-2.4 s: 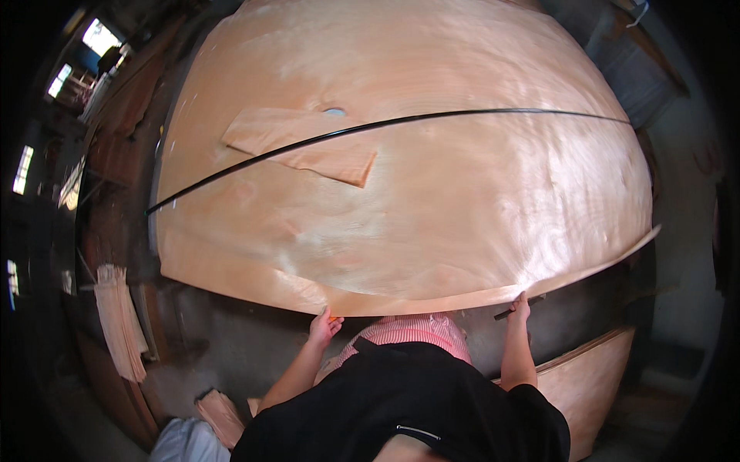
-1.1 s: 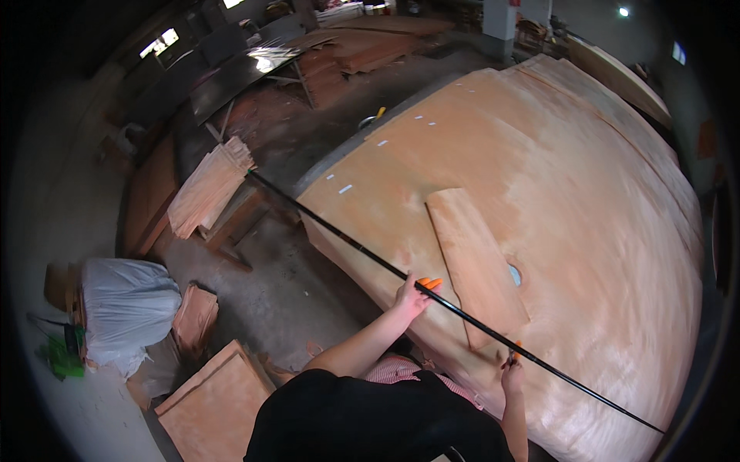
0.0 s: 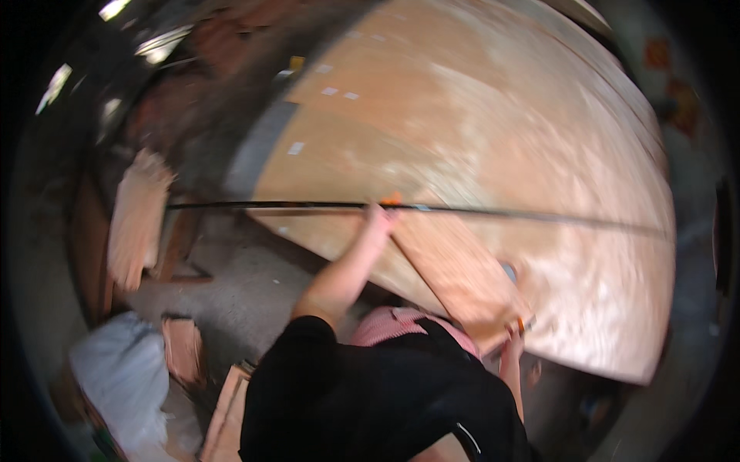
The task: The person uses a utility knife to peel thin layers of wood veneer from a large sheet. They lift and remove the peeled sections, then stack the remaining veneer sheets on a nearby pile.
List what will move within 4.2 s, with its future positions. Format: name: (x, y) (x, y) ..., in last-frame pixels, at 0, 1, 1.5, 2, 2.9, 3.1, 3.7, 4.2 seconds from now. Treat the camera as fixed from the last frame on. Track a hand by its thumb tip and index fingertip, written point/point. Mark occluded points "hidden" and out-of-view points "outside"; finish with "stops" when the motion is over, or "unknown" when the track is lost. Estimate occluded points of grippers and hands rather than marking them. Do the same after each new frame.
long black rod: (416, 208) (530, 167) stops
small veneer sheet with cut-outs: (457, 271) (484, 286) (505, 288) (553, 277) (510, 279) (503, 284) (510, 272) (511, 270)
black utility knife: (521, 328) (531, 339) (540, 346) (593, 343) (544, 320) (514, 276) (494, 290) (487, 302)
left hand: (379, 196)/(391, 198) (458, 242)/(465, 223) (442, 238)/(446, 231) (460, 263)/(479, 257) (478, 284)/(487, 259) (475, 275)/(481, 251) (475, 263)/(478, 241) (484, 269)/(478, 241)
right hand: (517, 329)/(516, 325) (522, 330)/(526, 328) (542, 331)/(541, 335) (597, 332)/(601, 324) (545, 316)/(539, 310) (514, 280)/(508, 278) (495, 301)/(493, 302) (496, 319)/(490, 306)

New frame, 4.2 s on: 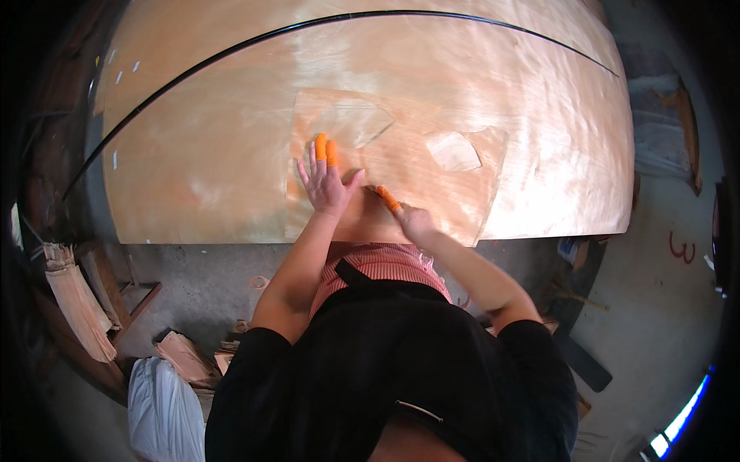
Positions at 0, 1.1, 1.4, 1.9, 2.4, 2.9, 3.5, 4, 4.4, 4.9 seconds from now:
small veneer sheet with cut-outs: (391, 165) (392, 169) (394, 171) (404, 168) (397, 170) (427, 197) (360, 250) (221, 350) (205, 363) (180, 351)
black utility knife: (387, 200) (412, 149) (424, 189) (483, 207) (504, 190) (529, 250) (491, 348) (365, 379) (265, 380) (223, 388)
left hand: (358, 171)/(332, 143) (366, 174)/(353, 145) (374, 179)/(380, 155) (375, 184)/(374, 159) (378, 180)/(380, 155) (374, 165)/(359, 137) (281, 189)/(274, 181) (157, 333)/(152, 339) (150, 356)/(147, 353) (141, 329)/(139, 323)
right hand: (407, 217)/(393, 203) (436, 158)/(425, 151) (433, 206)/(431, 192) (478, 205)/(480, 196) (495, 183)/(500, 182) (528, 236)/(532, 234) (497, 335)/(503, 324) (348, 372)/(358, 360) (256, 376)/(254, 379) (216, 386)/(217, 385)

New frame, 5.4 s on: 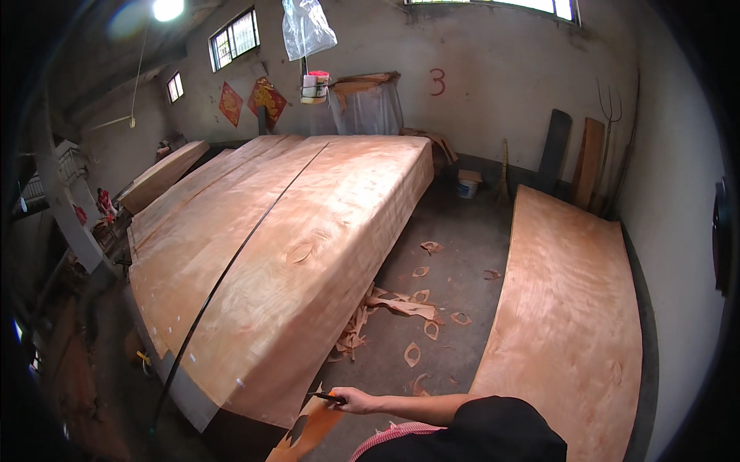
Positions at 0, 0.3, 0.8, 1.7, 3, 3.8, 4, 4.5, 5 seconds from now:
small veneer sheet with cut-outs: (304, 433) (314, 438) (289, 451) outside outside hidden hidden hidden hidden
black utility knife: (331, 397) (330, 406) (303, 420) (255, 452) outside outside outside (321, 456) (363, 394)
right hand: (332, 408)/(330, 402) (333, 417)/(326, 411) (306, 433)/(303, 426) outside/(255, 456) outside outside outside (327, 461)/(326, 460) (364, 402)/(362, 401)

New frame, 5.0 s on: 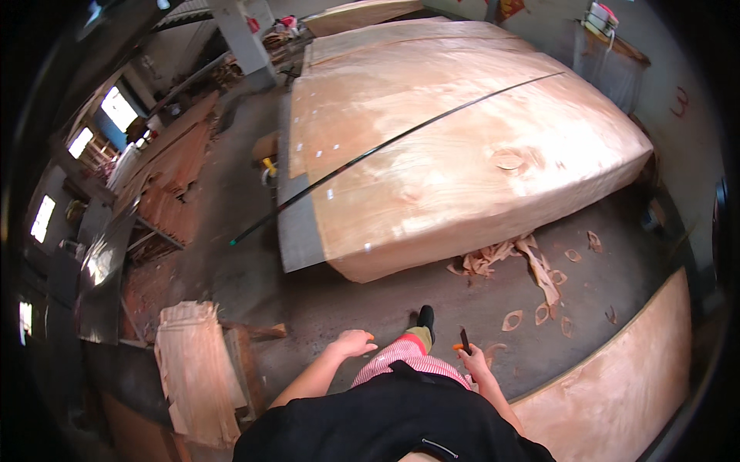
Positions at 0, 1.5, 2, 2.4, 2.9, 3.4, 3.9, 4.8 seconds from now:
black utility knife: (466, 343) (608, 58) (597, 97) (569, 170) (588, 142) (566, 154) (549, 171) (536, 180)
long white tape strip: hidden (592, 32) (590, 64) (584, 78) (583, 78) (602, 80) stops
short white tape piece: hidden hidden hidden hidden hidden (560, 149) (540, 171) (520, 172)
left hand: (376, 348)/(372, 339) (533, 208)/(526, 208) (547, 177)/(539, 175) (588, 119)/(588, 121) (584, 119)/(587, 125) (566, 149)/(566, 152) (533, 166)/(531, 169) (526, 186)/(516, 170)
right hand: (460, 350)/(458, 348) (605, 49)/(602, 49) (592, 91)/(588, 93) (563, 161)/(558, 166) (581, 137)/(578, 140) (565, 157)/(560, 148) (551, 172)/(550, 177) (527, 178)/(532, 181)

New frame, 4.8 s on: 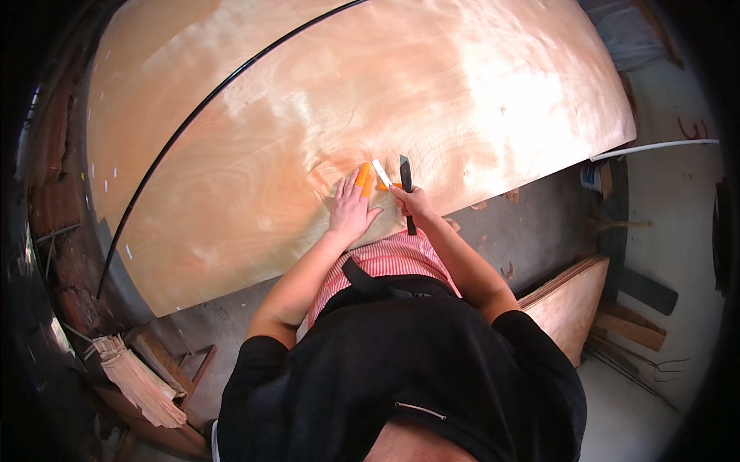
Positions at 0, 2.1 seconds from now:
black utility knife: (407, 194) (367, 153)
short white tape piece: (382, 173) (345, 152)
left hand: (381, 210)/(370, 177) (346, 195)/(331, 168)
right hand: (392, 186)/(398, 195) (349, 152)/(353, 161)

